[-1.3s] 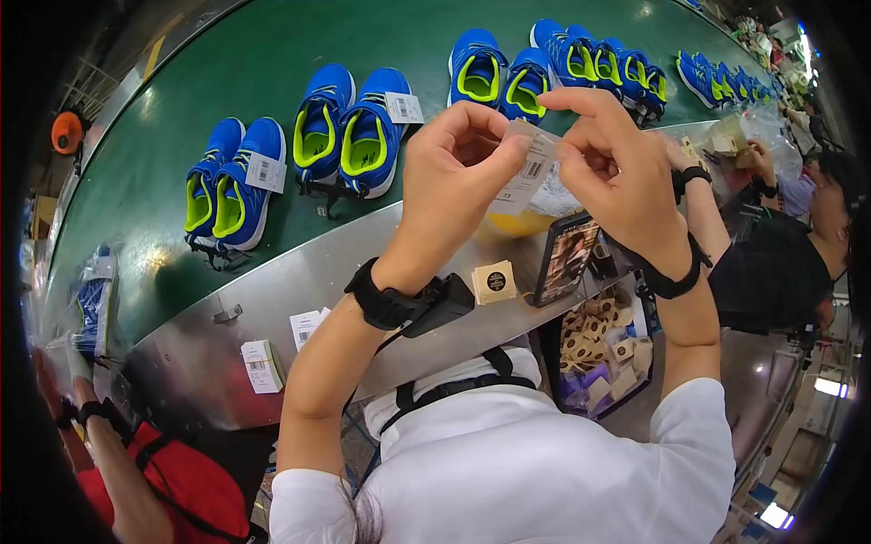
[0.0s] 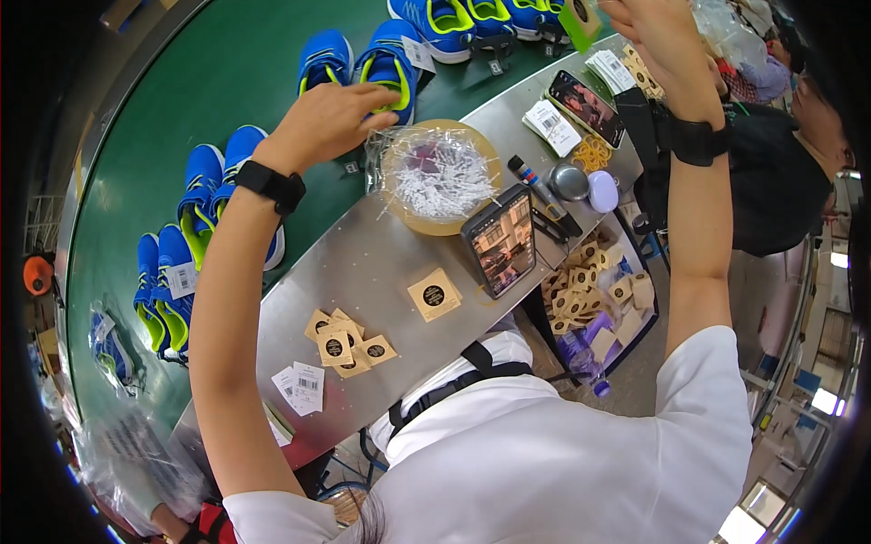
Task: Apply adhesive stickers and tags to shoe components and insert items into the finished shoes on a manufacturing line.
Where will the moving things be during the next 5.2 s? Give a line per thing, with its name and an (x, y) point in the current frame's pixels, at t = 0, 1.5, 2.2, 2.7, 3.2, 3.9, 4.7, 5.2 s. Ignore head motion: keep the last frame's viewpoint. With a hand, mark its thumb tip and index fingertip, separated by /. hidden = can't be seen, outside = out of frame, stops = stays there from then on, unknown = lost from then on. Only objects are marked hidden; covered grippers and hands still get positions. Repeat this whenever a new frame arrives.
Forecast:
pair of blue and lime sneakers: (361, 75) (206, 187) stops
pair of blue and lime sneakers: (449, 20) (353, 82) (269, 174) stops
white and green barcode tag: (581, 20) hidden hidden (299, 131) stops
left hand: (394, 110)/(391, 95) (330, 47)/(325, 43) (357, 46)/(359, 47) (344, 34)/(347, 34) (335, 34)/(330, 27) (328, 60)/(314, 39) (276, 207)/(281, 182) (282, 305)/(284, 286)
right hand: outside (383, 65)/(387, 65) (380, 28)/(385, 28) (367, 16)/(361, 14) (353, 18)/(346, 14) (327, 55)/(323, 44) (534, 170)/(519, 146) (523, 210)/(534, 159)

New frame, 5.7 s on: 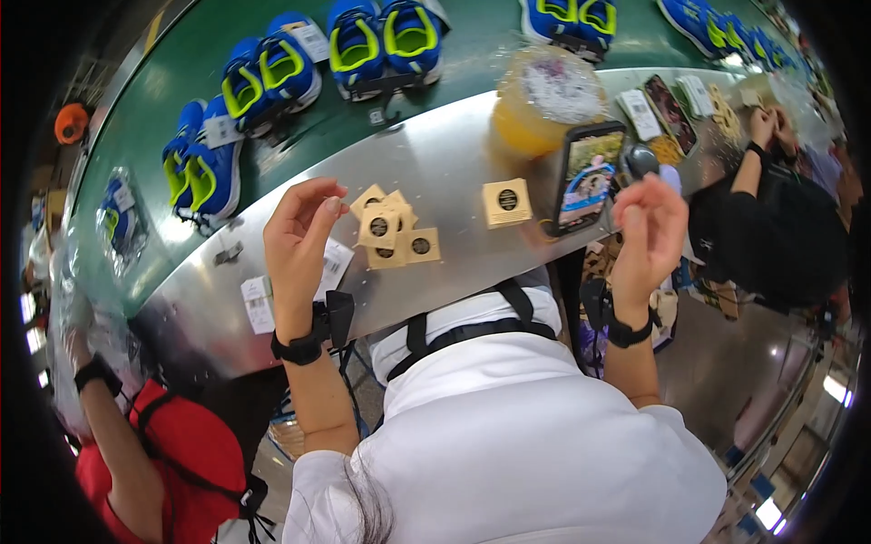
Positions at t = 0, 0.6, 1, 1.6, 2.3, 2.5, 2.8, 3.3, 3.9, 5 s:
white and green barcode tag: (333, 265) (333, 265) (314, 268) (379, 269) (410, 233) (415, 227) (426, 221) (469, 181) (611, 80) (568, 61)
brown card tag with black round logo: (380, 226) (380, 226) (375, 229) (379, 249) (376, 233) (381, 224) (393, 222) (418, 186) (587, 58) hidden
left hand: (331, 200)/(334, 184) (320, 259)/(305, 252) (309, 258)/(299, 272) (351, 265)/(346, 261) (367, 243)/(358, 228) (368, 235)/(360, 224) (380, 232)/(374, 219) (410, 198)/(406, 185) (580, 57)/(580, 56) (538, 52)/(535, 44)
right hand: (624, 209)/(645, 178) (397, 230)/(402, 209) (380, 232)/(385, 220) (392, 241)/(388, 235) (465, 228)/(459, 218) (614, 172)/(625, 152) (598, 189)/(644, 128) (622, 89)/(615, 69) (612, 58)/(608, 56) (671, 51)/(662, 40)

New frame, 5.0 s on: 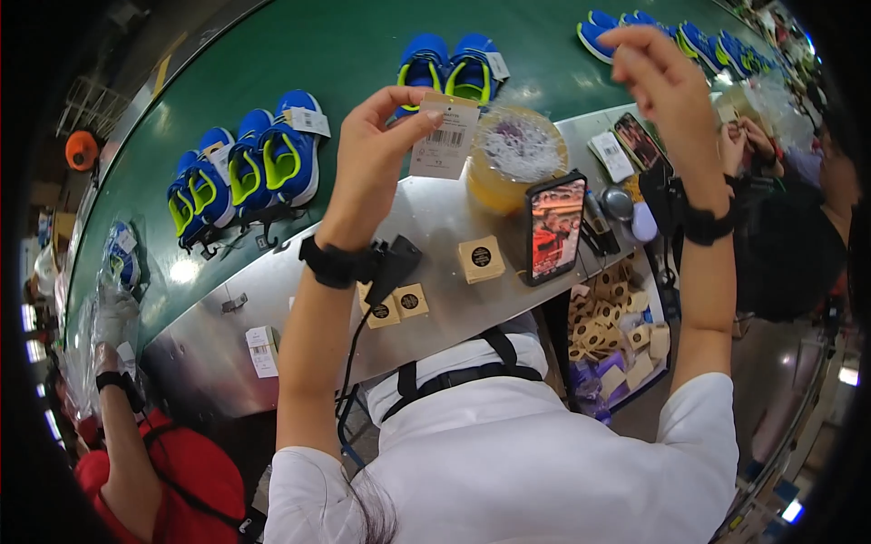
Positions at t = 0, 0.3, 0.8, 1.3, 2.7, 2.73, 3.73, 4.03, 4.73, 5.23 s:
pair of blue and lime sneakers: (449, 71) (449, 71) (449, 71) (449, 71) (362, 116) (351, 111) (223, 157) stops
pair of blue and lime sneakers: (610, 37) (610, 37) (610, 37) (610, 37) (582, 70) (578, 71) (431, 77) (430, 87) stops
white and green barcode tag: (444, 139) (458, 143) (475, 138) (419, 54) hidden hidden (501, 72) (479, 74) (425, 81) (388, 89)
left hand: (434, 115)/(432, 104) (446, 115)/(436, 107) (460, 121)/(448, 118) (468, 109)/(482, 98) (392, 142)/(375, 128) (384, 135)/(366, 125) (442, 52)/(444, 54) (433, 60)/(434, 63) (416, 47)/(421, 49) (404, 36)/(404, 29)
right hand: (615, 63)/(604, 48) (501, 116)/(475, 81) (492, 117)/(473, 88) (491, 68)/(479, 69) (600, 56)/(617, 59) (593, 59)/(609, 63) (492, 42)/(490, 38) (456, 47)/(457, 48) (436, 34)/(439, 25) (423, 31)/(419, 28)

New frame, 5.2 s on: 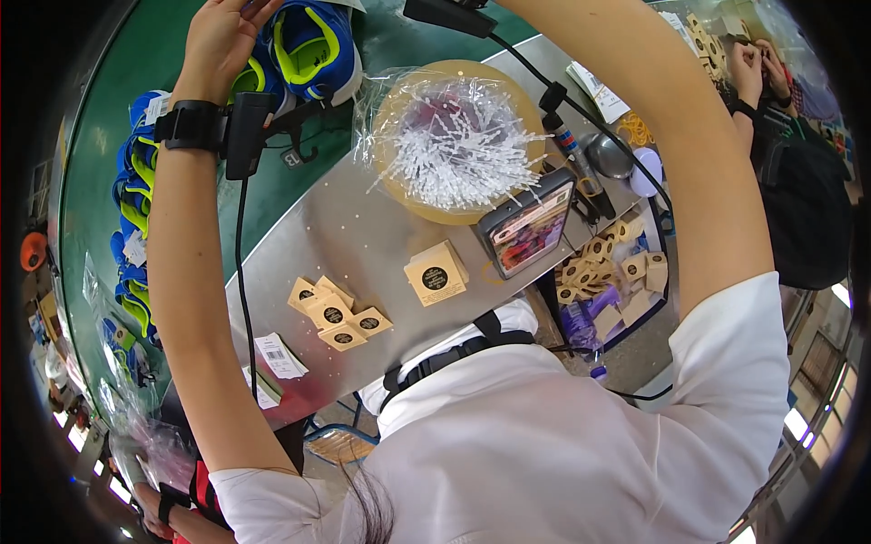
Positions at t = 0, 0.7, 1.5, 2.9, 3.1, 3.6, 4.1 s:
left hand: outside (231, 1)/outside (239, 15)/outside (441, 164)/(430, 37) (372, 213)/(318, 114) (237, 358)/(229, 349) (280, 337)/(262, 347)
right hand: outside outside (244, 9)/outside unknown

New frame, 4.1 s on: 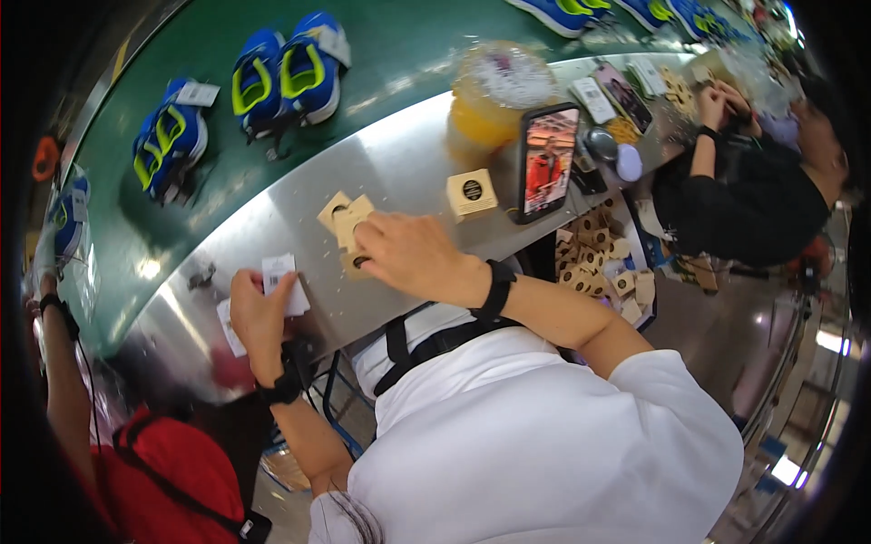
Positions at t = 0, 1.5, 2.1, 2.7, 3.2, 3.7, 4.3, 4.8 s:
pair of blue and lime sneakers: (558, 14) (558, 14) (558, 14) (558, 14) (558, 14) (558, 14) (558, 14) (486, 10)
white and green barcode tag: (282, 280) (280, 278) (356, 273) (350, 262) (360, 251) (305, 240) hidden hidden
brown card tag with black round logo: (358, 261) hidden (366, 251) (339, 244) (337, 238) (335, 232) hidden hidden
left hand: (287, 275)/(261, 284) (258, 266)/(257, 249) (339, 281)/(343, 268) (335, 260)/(317, 242) (354, 263)/(343, 244) (352, 270)/(360, 256) (338, 213)/(342, 195) (312, 189)/(317, 164)
right hand: (366, 258)/(371, 240) (386, 255)/(393, 249) (382, 253)/(384, 250) (383, 247)/(374, 234) (375, 239)/(376, 228) (368, 239)/(358, 227) outside (487, 11)/(502, 8)

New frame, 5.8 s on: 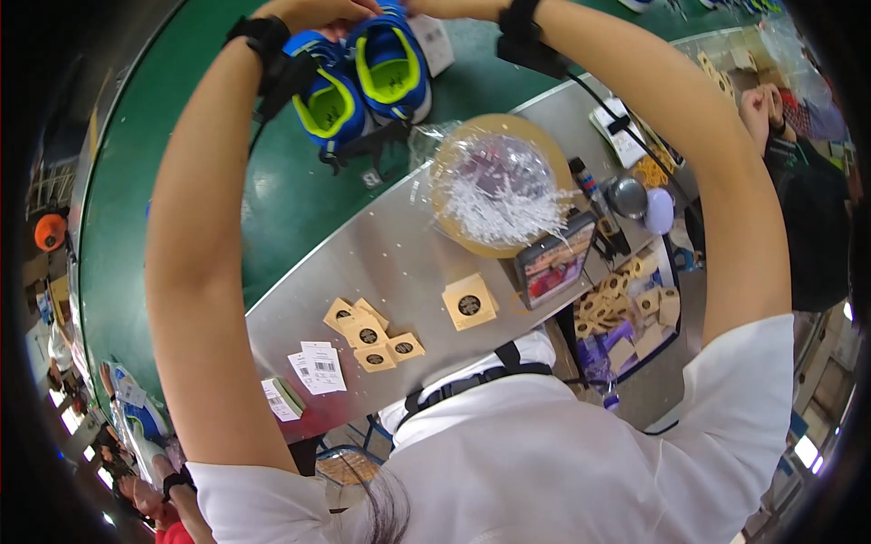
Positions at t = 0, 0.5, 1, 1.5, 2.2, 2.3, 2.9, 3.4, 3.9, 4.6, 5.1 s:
white and green barcode tag: (430, 44) (315, 69) stops
left hand: (371, 19)/(371, 25) (339, 16)/(343, 12) (285, 27)/(299, 20) (290, 19)/(301, 11) (283, 44)/(290, 32) (285, 46)/(291, 32) (295, 86)/(301, 33) (359, 196)/(380, 97) (490, 174)/(469, 65) (464, 181)/(465, 90) (272, 270)/(258, 223)
right hand: (403, 3)/(404, 5) (368, 11)/(364, 15) outside (308, 2)/outside (292, 41)/(282, 22) (295, 42)/(291, 19) (421, 15)/(426, 27) (432, 199)/(426, 188) (515, 79)/(522, 75) (792, 423)/(798, 377) (470, 404)/(471, 402)

